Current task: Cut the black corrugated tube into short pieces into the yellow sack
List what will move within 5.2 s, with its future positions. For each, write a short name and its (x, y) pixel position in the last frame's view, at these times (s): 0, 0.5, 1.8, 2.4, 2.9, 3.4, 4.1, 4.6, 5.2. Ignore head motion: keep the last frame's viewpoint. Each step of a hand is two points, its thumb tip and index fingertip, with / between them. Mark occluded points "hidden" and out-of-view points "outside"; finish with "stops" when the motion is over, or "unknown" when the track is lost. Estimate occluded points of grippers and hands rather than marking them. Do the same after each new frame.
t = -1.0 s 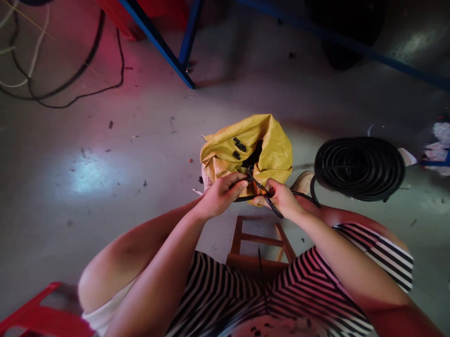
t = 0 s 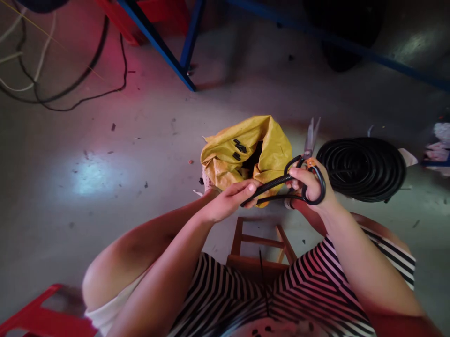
scissors with black and orange handles: (309, 163) (286, 178) (274, 192) (279, 186) (279, 187) (278, 189) (271, 194) (269, 199) (264, 192)
black corrugated tube: (266, 187) (251, 164) (256, 178) (258, 173) (258, 173) (256, 174) (253, 181) (253, 187) (247, 183)
left hand: (259, 185)/(262, 198) (240, 171)/(241, 175) (250, 183)/(251, 188) (245, 178)/(247, 182) (246, 178)/(247, 182) (246, 180)/(243, 192) (257, 185)/(259, 185) (256, 193)/(260, 190) (252, 185)/(246, 197)
right hand: (288, 169)/(295, 170) (275, 179)/(279, 181) (260, 199)/(273, 194) (268, 191)/(276, 191) (267, 191)/(276, 190) (263, 194)/(279, 193) (257, 202)/(270, 191) (254, 207)/(263, 188) (251, 202)/(266, 194)

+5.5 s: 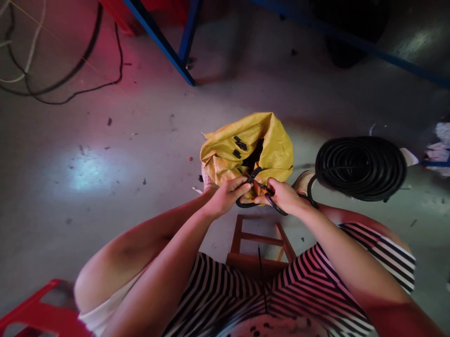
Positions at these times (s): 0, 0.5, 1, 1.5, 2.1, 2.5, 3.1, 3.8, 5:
scissors with black and orange handles: (265, 191) (273, 187) (294, 170) (291, 176) (281, 186) (279, 188) (278, 189) (277, 191) (266, 192)
black corrugated tube: (246, 183) (246, 183) (268, 195) (259, 173) (256, 172) (257, 174) (257, 175) (255, 174) (245, 182)
left hand: (252, 183)/(245, 194) (254, 189)/(248, 188) (275, 206)/(270, 212) (253, 181)/(252, 189) (249, 179)/(247, 186) (251, 180)/(247, 188) (251, 181)/(249, 190) (250, 179)/(246, 190) (251, 184)/(249, 192)
right hand: (252, 201)/(268, 193) (256, 195)/(270, 187) (277, 177)/(285, 176) (275, 182)/(286, 181) (270, 191)/(278, 189) (266, 196)/(277, 191) (265, 197)/(277, 192) (262, 199)/(279, 195) (253, 199)/(270, 194)

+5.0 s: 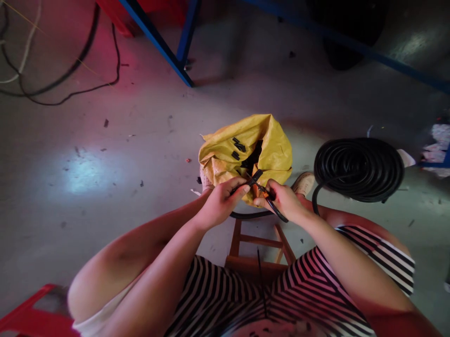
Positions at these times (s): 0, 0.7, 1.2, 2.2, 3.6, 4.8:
scissors with black and orange handles: (265, 194) (272, 185) (291, 174) (279, 187) (275, 193) (277, 191)
black corrugated tube: (243, 184) (250, 188) (268, 190) (250, 168) (253, 177) (253, 176)
left hand: (250, 186)/(248, 194) (254, 193)/(250, 193) (267, 194)/(267, 206) (242, 179)/(246, 176) (249, 185)/(251, 183) (247, 185)/(248, 185)
right hand: (252, 201)/(269, 196) (255, 198)/(267, 190) (272, 181)/(278, 180) (266, 190)/(276, 189) (260, 197)/(271, 194) (263, 194)/(273, 192)

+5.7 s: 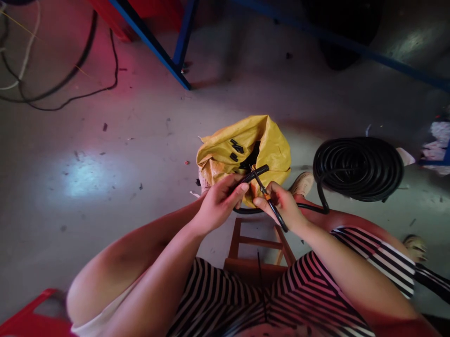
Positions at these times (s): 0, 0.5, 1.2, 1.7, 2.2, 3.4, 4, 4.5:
scissors with black and orange handles: (266, 197) (266, 198) (261, 196) (262, 196) (268, 184) (312, 157) (277, 192) (281, 191)
black corrugated tube: (245, 179) (245, 188) (240, 186) (239, 187) hidden (270, 182) (215, 150) (190, 164)
left hand: (248, 184)/(245, 190) (247, 194)/(244, 202) (245, 191)/(238, 200) (244, 189)/(235, 197) unknown
right hand: (253, 202)/(270, 201) (250, 205)/(264, 198) (249, 204)/(265, 200) (249, 204)/(264, 200) (253, 192)/(267, 188) (289, 162)/(294, 170) (266, 198)/(278, 196) (265, 195)/(278, 190)

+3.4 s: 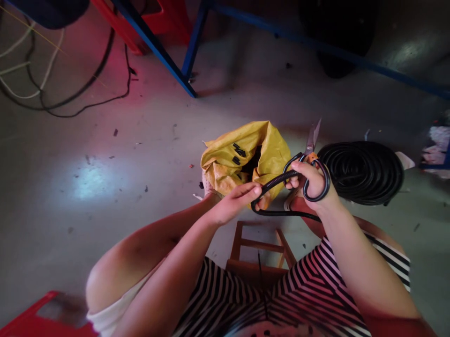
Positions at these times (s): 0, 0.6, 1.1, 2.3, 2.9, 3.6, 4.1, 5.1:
scissors with black and orange handles: (311, 159) (278, 193) (283, 192) (284, 193) (274, 196) (275, 196) (274, 195) (266, 199)
black corrugated tube: (271, 183) (221, 153) (198, 166) (224, 170) (251, 177) (249, 178) (249, 179) hidden
left hand: (265, 189)/(264, 204) (226, 164)/(224, 165) (213, 155)/(205, 167) (227, 166)/(245, 180) (250, 184)/(251, 178) (247, 188)/(248, 181) (249, 187)/(248, 180) unknown
right hand: (289, 165)/(294, 172) (268, 199)/(280, 196) (267, 196)/(279, 191) (267, 200)/(277, 193) (262, 204)/(275, 196) (261, 201)/(274, 194) (259, 200)/(272, 195) (253, 206)/(268, 201)

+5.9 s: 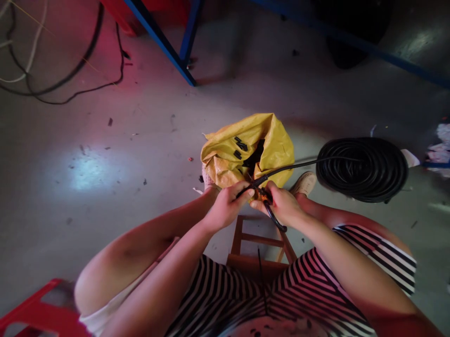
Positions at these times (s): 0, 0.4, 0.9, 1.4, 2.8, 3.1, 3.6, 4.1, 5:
scissors with black and orange handles: (265, 198) (264, 196) (264, 194) (267, 198) (266, 188) (266, 188) (266, 189) (265, 187) (303, 162)
black corrugated tube: (247, 188) (246, 189) (245, 189) (250, 193) (246, 189) (246, 189) (248, 193) (252, 197) (268, 183)
left hand: (255, 191)/(250, 199) (254, 189)/(249, 198) (255, 189)/(248, 196) (258, 195)/(257, 197) (255, 190)/(252, 197) (256, 190)/(253, 197) (259, 195)/(259, 197) (264, 204)/(259, 192) (258, 196)/(258, 196)
right hand: (250, 203)/(263, 194) (251, 203)/(265, 198) (253, 203)/(265, 198) (254, 209)/(263, 194) (259, 202)/(269, 190) (260, 202)/(270, 189) (259, 204)/(268, 188) (255, 196)/(267, 189) (284, 170)/(287, 171)

